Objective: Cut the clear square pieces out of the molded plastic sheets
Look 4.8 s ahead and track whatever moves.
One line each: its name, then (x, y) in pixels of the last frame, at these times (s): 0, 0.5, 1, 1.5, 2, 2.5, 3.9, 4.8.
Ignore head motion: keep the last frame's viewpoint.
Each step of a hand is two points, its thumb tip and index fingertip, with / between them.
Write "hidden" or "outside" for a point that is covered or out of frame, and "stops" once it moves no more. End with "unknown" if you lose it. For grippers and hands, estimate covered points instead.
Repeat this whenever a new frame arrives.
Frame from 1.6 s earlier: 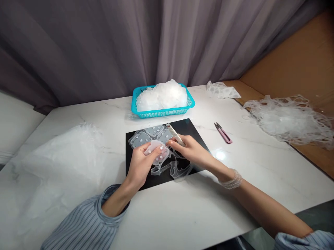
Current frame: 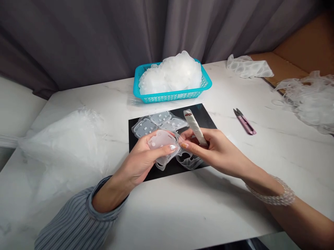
clear square plastic piece: (164, 147) (170, 154) (170, 150) (176, 153) (177, 152) (179, 165) (188, 177) (186, 157)
tape-wrapped craft knife: (195, 128) (188, 137) (226, 119) (240, 126) (236, 127) (247, 129) (235, 125) (230, 124)
left hand: (179, 144)/(174, 135) (186, 156)/(176, 138) (185, 147)/(180, 149) (178, 140)/(179, 140) (182, 144)/(183, 148) (182, 153)/(182, 155) (184, 150)/(191, 148) (183, 157)/(188, 147)
right hand: (178, 147)/(182, 147) (186, 142)/(186, 149) (195, 135)/(191, 133) (190, 148)/(187, 151) (190, 150)/(188, 152) (190, 156)/(190, 158) (199, 151)/(196, 153) (198, 143)/(201, 142)

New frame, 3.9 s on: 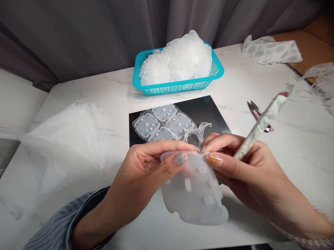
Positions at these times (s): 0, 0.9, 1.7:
clear square plastic piece: (192, 187) (190, 159) (199, 173)
tape-wrapped craft knife: (262, 124) (252, 122) (289, 129)
left hand: (188, 153)/(198, 151) (186, 160)/(193, 148) (191, 165)/(200, 156)
right hand: (207, 155)/(203, 157) (206, 145)/(209, 142) (220, 169)/(226, 151)

